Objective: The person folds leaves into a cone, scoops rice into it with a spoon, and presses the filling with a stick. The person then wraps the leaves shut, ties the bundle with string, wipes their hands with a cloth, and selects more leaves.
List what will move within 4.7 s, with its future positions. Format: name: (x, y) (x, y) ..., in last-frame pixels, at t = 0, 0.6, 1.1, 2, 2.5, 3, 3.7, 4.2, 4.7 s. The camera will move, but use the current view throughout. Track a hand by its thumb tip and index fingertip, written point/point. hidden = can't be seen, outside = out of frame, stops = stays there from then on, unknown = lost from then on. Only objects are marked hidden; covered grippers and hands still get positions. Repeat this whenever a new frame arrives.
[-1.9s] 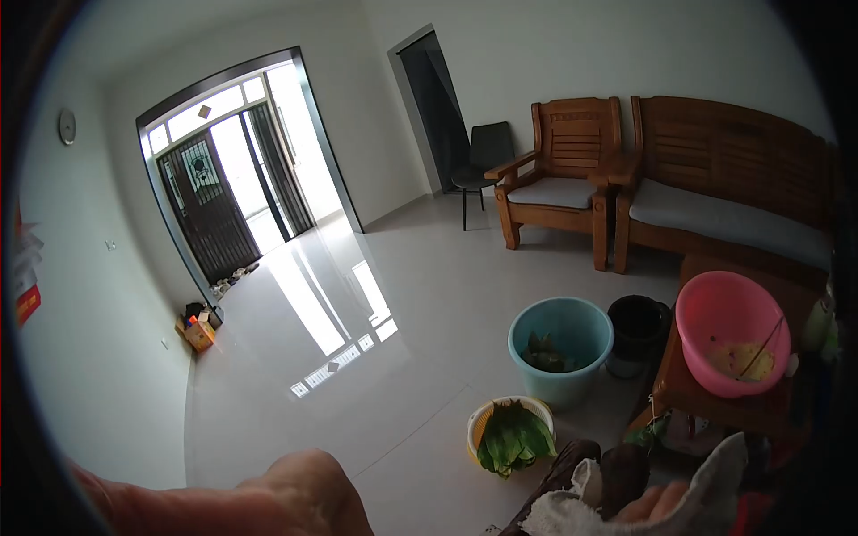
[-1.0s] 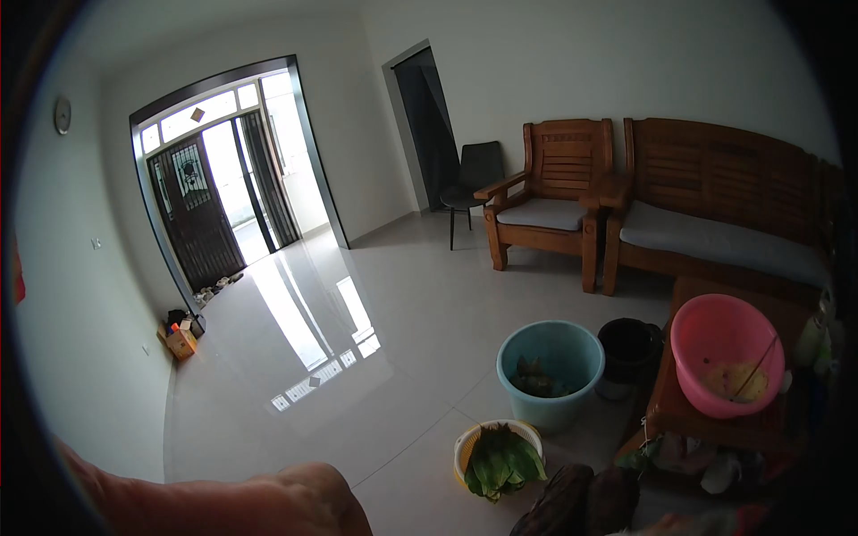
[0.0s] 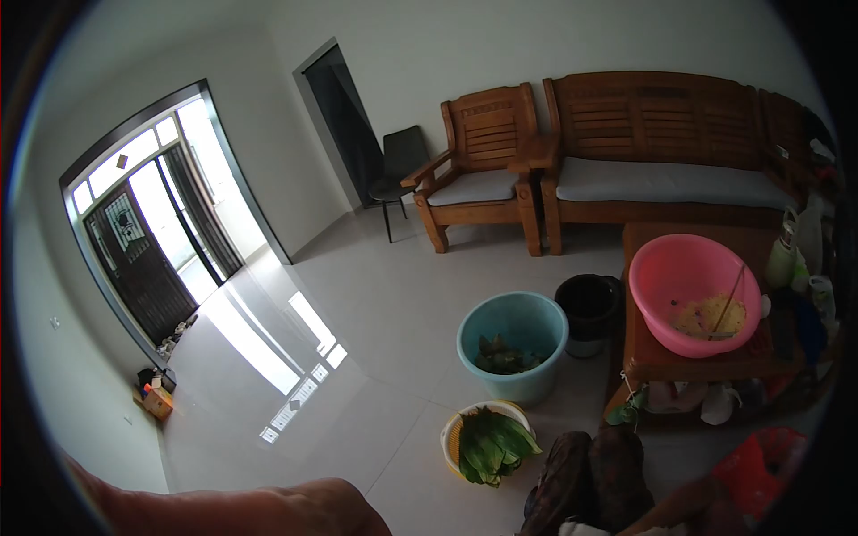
off-white cloth: (603, 529) (627, 516) (551, 535) outside (657, 513) hidden (770, 255) (756, 270) (753, 260)
left hand: (266, 473)/(201, 432) (176, 510)/(127, 474) (181, 519)/(128, 474) (339, 513)/(214, 432) (766, 444)/(707, 381) (689, 429)/(676, 401) (600, 446)/(595, 435) (685, 329)/(673, 347) (663, 342)/(666, 331)
right hand: (552, 465)/(545, 460) (541, 473)/(534, 469) (537, 479)/(534, 476) (609, 492)/(602, 492) outside/(676, 513) unknown

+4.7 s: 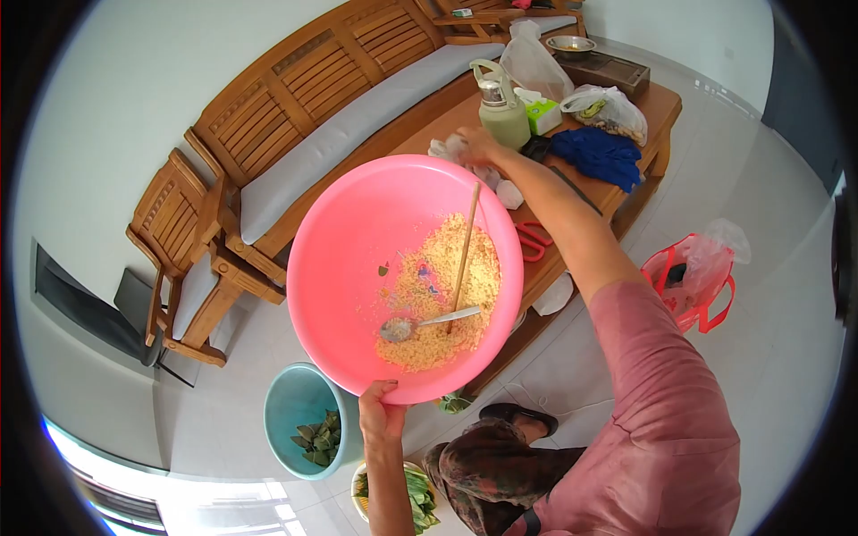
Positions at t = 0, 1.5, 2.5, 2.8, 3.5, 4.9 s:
pink plastic basin: (405, 277) (404, 258) stops
left hand: (389, 384)/(387, 361) (367, 522)/(369, 520) (415, 501)/(407, 507) (395, 511)/(397, 512) (381, 509)/(383, 509) (401, 516)/(395, 511)
right hand: (457, 151)/(460, 139) (529, 453)/(520, 450) (418, 487)/(396, 488) (404, 476)/(390, 476) (405, 491)/(402, 494) (364, 500)/(355, 499)

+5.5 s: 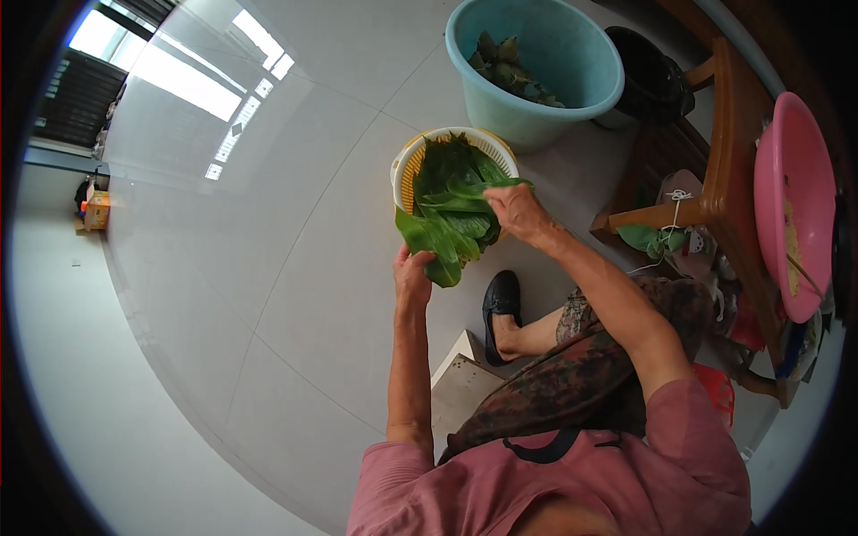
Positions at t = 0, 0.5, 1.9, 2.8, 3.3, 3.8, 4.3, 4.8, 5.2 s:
stack of green bamboo leaves: (434, 244) (426, 228) (400, 272) (436, 228) (558, 242) (581, 244) (502, 212) (501, 233) (502, 226)
single green bamboo leaf: hidden hidden (443, 229) (460, 223) (577, 247) (603, 253) (621, 245) (569, 244) (559, 242)
left hand: (433, 253)/(425, 229) (420, 240)/(417, 227) (415, 289)/(413, 282) (454, 256)/(454, 244) (547, 274)/(552, 259) (562, 274)/(570, 257) (509, 244)/(515, 227) (508, 254)/(510, 236) (504, 252)/(508, 235)
right hand: (496, 202)/(490, 202) (460, 274)/(460, 264) (457, 223)/(454, 220) (485, 247)/(489, 213) (576, 206)/(554, 186) (606, 197)/(584, 174) (619, 180)/(599, 168) (517, 201)/(515, 183) (516, 202)/(511, 179)

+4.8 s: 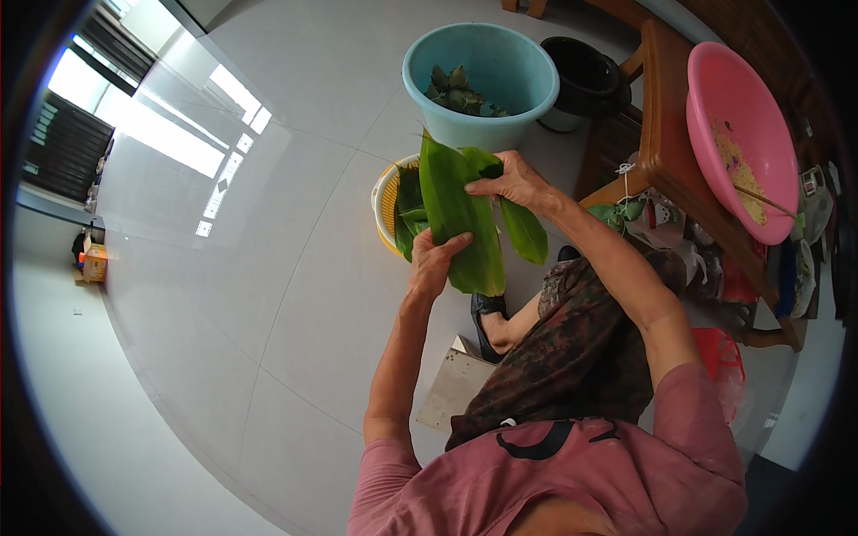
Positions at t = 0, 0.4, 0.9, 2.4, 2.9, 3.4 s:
stack of green bamboo leaves: (460, 217) (461, 212) (447, 216) (506, 222) (520, 177) (525, 195)
single green bamboo leaf: (516, 214) (510, 217) (522, 220) (515, 223) (525, 188) (529, 206)
left hand: (470, 234)/(469, 221) (466, 233)/(468, 221) (452, 238)/(455, 225) (498, 242)/(502, 226) (532, 214)/(511, 188) (524, 201)/(505, 186)
right hand: (466, 187)/(464, 175) (468, 190)/(462, 175) (495, 184)/(489, 173) (504, 187)/(490, 175) (575, 147)/(564, 135) (587, 193)/(594, 160)

